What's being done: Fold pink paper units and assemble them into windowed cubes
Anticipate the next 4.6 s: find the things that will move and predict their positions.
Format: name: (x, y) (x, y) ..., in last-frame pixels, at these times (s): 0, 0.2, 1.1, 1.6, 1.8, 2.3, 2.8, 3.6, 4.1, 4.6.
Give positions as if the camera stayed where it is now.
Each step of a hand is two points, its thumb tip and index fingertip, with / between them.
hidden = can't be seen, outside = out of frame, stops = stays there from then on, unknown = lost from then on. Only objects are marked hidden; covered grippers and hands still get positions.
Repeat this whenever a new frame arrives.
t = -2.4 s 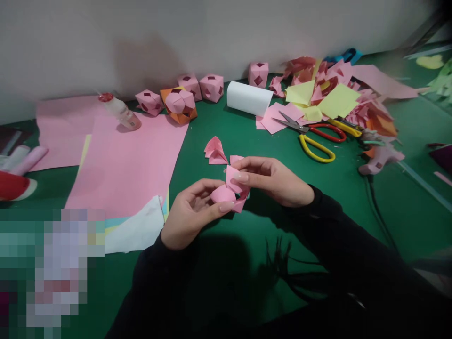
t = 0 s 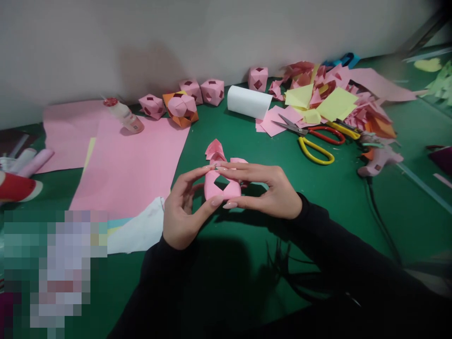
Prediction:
partly assembled pink paper cube: (222, 186) (222, 186) (220, 179) (232, 189) (234, 194) (235, 196) (232, 195) (228, 191) (218, 180) (218, 184)
left hand: (222, 197)/(209, 171) (222, 197)/(210, 172) (196, 181)/(204, 167) (213, 188)/(213, 170) (221, 191)/(216, 172) (221, 191)/(218, 174) (216, 193)/(217, 173) (213, 185)/(213, 166) (214, 186)/(204, 167) (209, 186)/(202, 171)
right hand: (225, 211)/(214, 173) (225, 212)/(214, 174) (224, 209)/(224, 160) (219, 216)/(220, 172) (218, 221)/(216, 175) (219, 218)/(217, 183) (218, 223)/(214, 177) (218, 217)/(219, 171) (218, 199)/(224, 176) (220, 202)/(216, 179)

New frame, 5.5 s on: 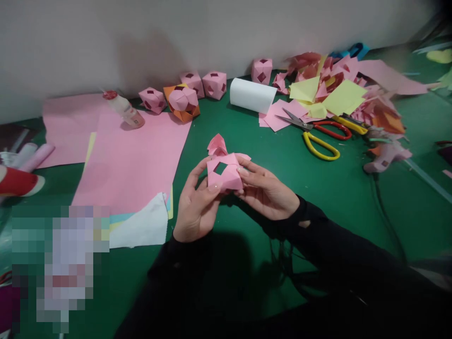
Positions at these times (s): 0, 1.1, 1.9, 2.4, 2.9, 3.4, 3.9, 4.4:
left hand: (220, 181)/(212, 160) (222, 180)/(217, 163) (215, 177)/(215, 164) (222, 180)/(214, 165) (222, 184)/(214, 161) (222, 190)/(213, 157) (221, 198)/(210, 158) (221, 204)/(216, 159)
right hand: (236, 171)/(231, 158) (242, 178)/(231, 160) (240, 178)/(230, 154) (241, 179)/(230, 152) (243, 180)/(231, 149) (235, 201)/(234, 155) (237, 201)/(233, 153) (236, 209)/(237, 156)

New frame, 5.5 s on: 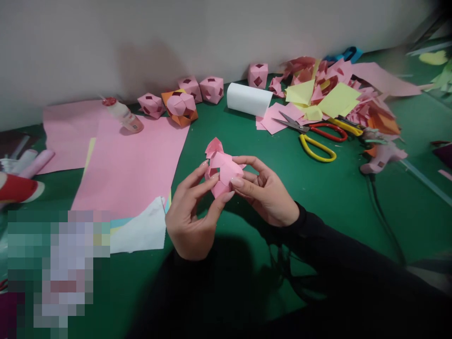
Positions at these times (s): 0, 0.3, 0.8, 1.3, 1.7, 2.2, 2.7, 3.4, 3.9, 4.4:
partly assembled pink paper cube: (225, 174) (227, 177) (222, 171) (209, 187) (221, 178) (216, 178) (220, 187) (195, 190) (207, 192) (213, 188)
left hand: (227, 193)/(219, 176) (228, 194)/(223, 176) (220, 193)/(189, 156) (183, 195)/(193, 155) (181, 199)/(194, 159) (214, 193)/(196, 160) (230, 201)/(204, 163) (194, 186)/(189, 182) (202, 191)/(204, 169) (228, 201)/(206, 162)
right hand: (231, 182)/(234, 160) (233, 185)/(232, 165) (235, 179)/(234, 162) (222, 213)/(215, 165) (228, 199)/(227, 163) (224, 198)/(223, 165) (226, 164)/(224, 185) (228, 178)/(226, 162) (223, 190)/(223, 180) (220, 185)/(227, 194)

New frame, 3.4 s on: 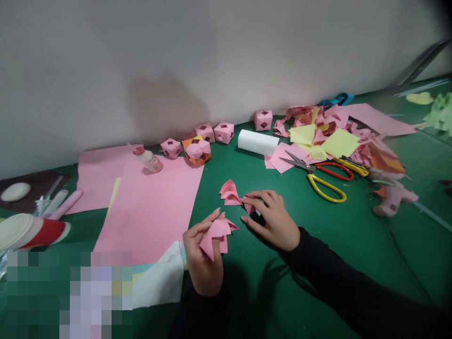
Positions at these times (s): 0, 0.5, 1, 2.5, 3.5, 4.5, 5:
partly assembled pink paper cube: (217, 236) (229, 239) (237, 237) (230, 233) (236, 240) stops
folded pink paper unit: (228, 188) (228, 188) (228, 188) (256, 218) (264, 229) (261, 237) (259, 234)
left hand: (216, 231)/(212, 228) (224, 236)/(226, 216) (249, 248)/(230, 212) (237, 244)/(220, 219) (241, 253)/(236, 234) (245, 250)/(247, 234) (244, 248)/(245, 233)
right hand: (245, 217)/(242, 201) (245, 239)/(245, 228) (245, 237)/(249, 242) (265, 224)/(259, 212) (271, 232)/(267, 223) (267, 241)/(261, 231) (266, 243)/(256, 218)

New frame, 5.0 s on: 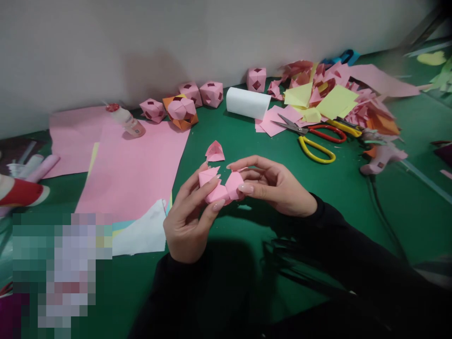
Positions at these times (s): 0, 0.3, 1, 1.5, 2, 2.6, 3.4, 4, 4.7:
partly assembled pink paper cube: (213, 187) (208, 186) (214, 189) (211, 187) (212, 187) (215, 186) (218, 187) (204, 186) (227, 192)
folded pink paper unit: (235, 185) (247, 180) (242, 183) (240, 182) (238, 183) (237, 183) (235, 186) hidden hidden
left hand: (220, 199)/(219, 180) (212, 197)/(209, 176) (218, 201)/(218, 180) (216, 199)/(213, 180) (219, 200)/(216, 181) (220, 199)/(222, 184) (221, 199)/(223, 184) (180, 177)/(202, 167) (215, 195)/(206, 171)
right hand: (240, 189)/(232, 168) (251, 181)/(242, 163) (246, 192)/(235, 168) (246, 192)/(241, 169) (246, 184)/(240, 170) (243, 183)/(237, 172) (242, 188)/(235, 174) (245, 167)/(237, 156) (230, 189)/(225, 169)

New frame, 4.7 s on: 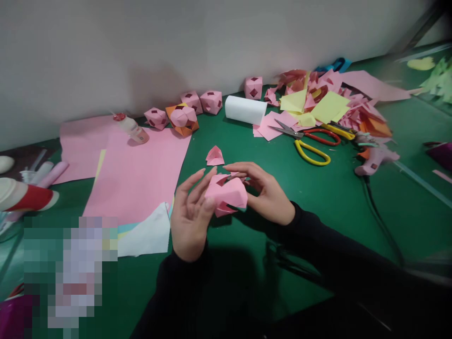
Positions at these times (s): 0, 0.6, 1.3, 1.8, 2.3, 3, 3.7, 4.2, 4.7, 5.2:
partly assembled pink paper cube: (226, 194) (228, 193) (239, 199) (237, 199) (226, 190) (201, 199) (212, 199) (217, 198) stops
folded pink paper unit: (215, 155) (215, 155) (215, 155) (215, 155) (215, 155) (214, 157) (230, 176) (231, 180) (232, 179) (238, 174)
left hand: (215, 197)/(206, 175) (235, 210)/(215, 181) (237, 217)/(230, 182) (233, 212)/(228, 186) unknown
right hand: (229, 192)/(224, 173) (236, 201)/(232, 196) (242, 216)/(250, 213) (241, 214)/(248, 212) (223, 211)/(230, 201) (219, 160)/(219, 155) (240, 176)/(229, 165) (237, 175)/(236, 163) (241, 178)/(239, 160) (246, 170)/(245, 162)

